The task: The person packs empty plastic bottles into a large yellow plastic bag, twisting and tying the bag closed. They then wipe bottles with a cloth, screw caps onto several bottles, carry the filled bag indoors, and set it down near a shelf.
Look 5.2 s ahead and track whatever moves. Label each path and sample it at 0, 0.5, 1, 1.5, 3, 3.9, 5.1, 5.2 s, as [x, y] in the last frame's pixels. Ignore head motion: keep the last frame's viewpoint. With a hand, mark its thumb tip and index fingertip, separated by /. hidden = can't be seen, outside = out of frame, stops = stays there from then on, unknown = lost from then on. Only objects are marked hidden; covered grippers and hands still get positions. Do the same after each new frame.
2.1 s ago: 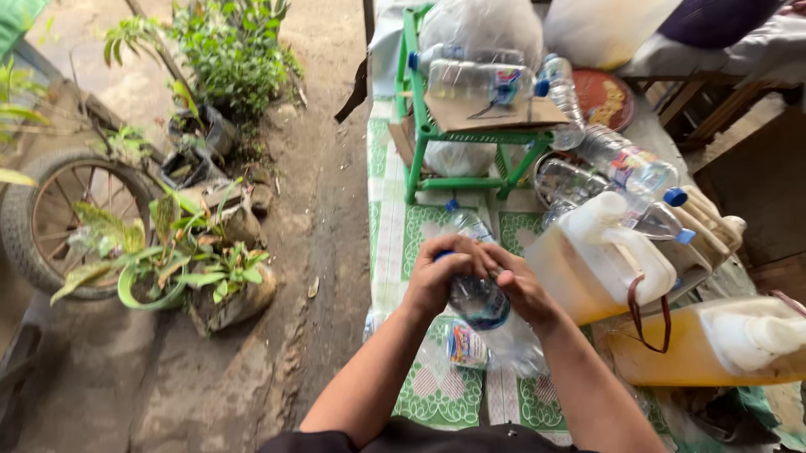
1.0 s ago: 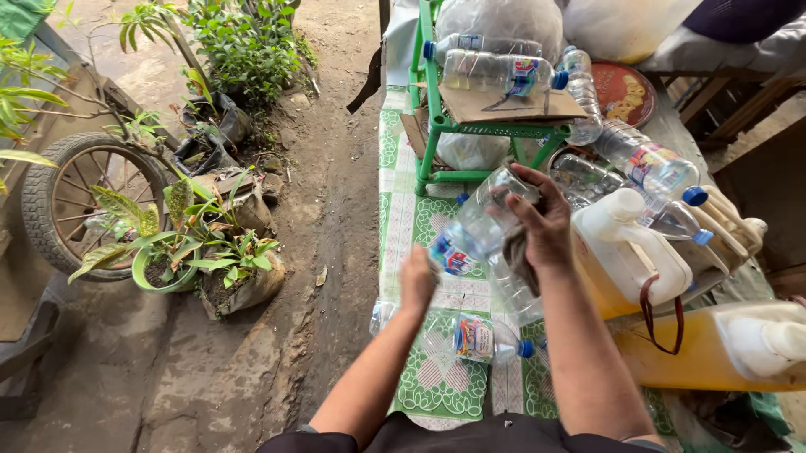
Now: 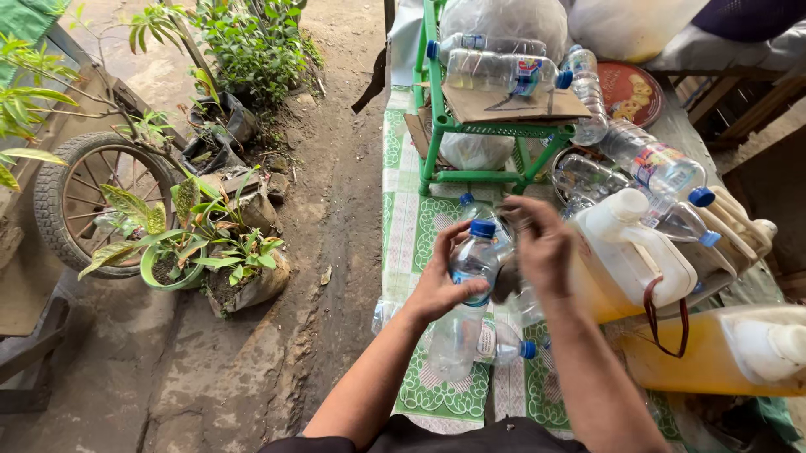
clear plastic bottle with blue label: [467, 287] [480, 283] [452, 335] [471, 261] [470, 254] [490, 310] stops
dark brown wiping cloth: [508, 271] [511, 285] [514, 290] [485, 310] stops
clear plastic bottle with blue label: [562, 360] [562, 360] [562, 360] [562, 360] [610, 386] [526, 296] [532, 209] [532, 209]
left hand: [485, 279]/[468, 222] [487, 308]/[485, 259] [466, 316]/[487, 285] [484, 288]/[478, 229] [481, 275]/[470, 228] [520, 312]/[518, 280] [424, 253]/[440, 250] [433, 255]/[451, 255]
right hand: [511, 214]/[509, 198] [486, 252]/[493, 250] [518, 266]/[504, 256] [513, 246]/[506, 223] [548, 360]/[560, 347] [561, 262]/[562, 249] [455, 390]/[438, 344] [464, 386]/[443, 344]

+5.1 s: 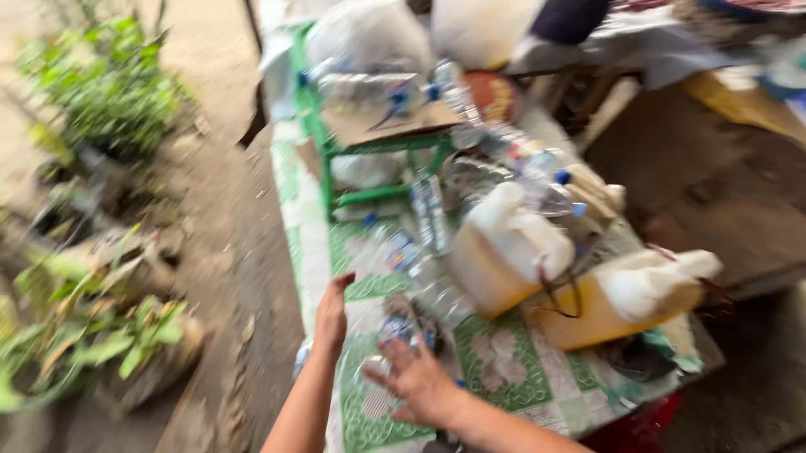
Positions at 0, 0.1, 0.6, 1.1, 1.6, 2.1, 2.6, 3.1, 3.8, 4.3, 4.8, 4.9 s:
blue and white tissue pack: [791, 86] [791, 86] [791, 86] [791, 86] [791, 86] [791, 86] [791, 86] [791, 86] outside [785, 108] outside outside
left hand: [337, 281]/[354, 273] [346, 280]/[365, 275] [429, 267]/[449, 262] [678, 335]/[681, 337] [781, 354]/[785, 348] outside outside outside outside outside/[783, 120] outside outside
right hand: [398, 409]/[370, 369] [406, 403]/[376, 367] [487, 330]/[488, 319] [693, 390]/[694, 380] outside outside outside outside [784, 140]/outside [791, 132]/[772, 118] outside outside

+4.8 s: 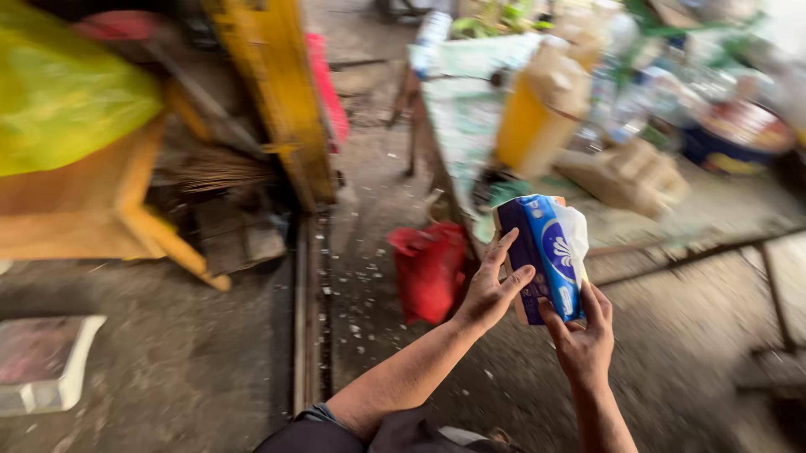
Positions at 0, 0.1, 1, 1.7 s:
blue and white tissue pack: [543, 258] [500, 235] [447, 90] hidden
left hand: [535, 271]/[517, 231] [495, 248]/[480, 213] [338, 70]/[338, 62] [150, 15]/[151, 12]
right hand: [548, 306]/[582, 279] [509, 280]/[538, 252] [372, 89]/[378, 79] [187, 25]/[192, 25]

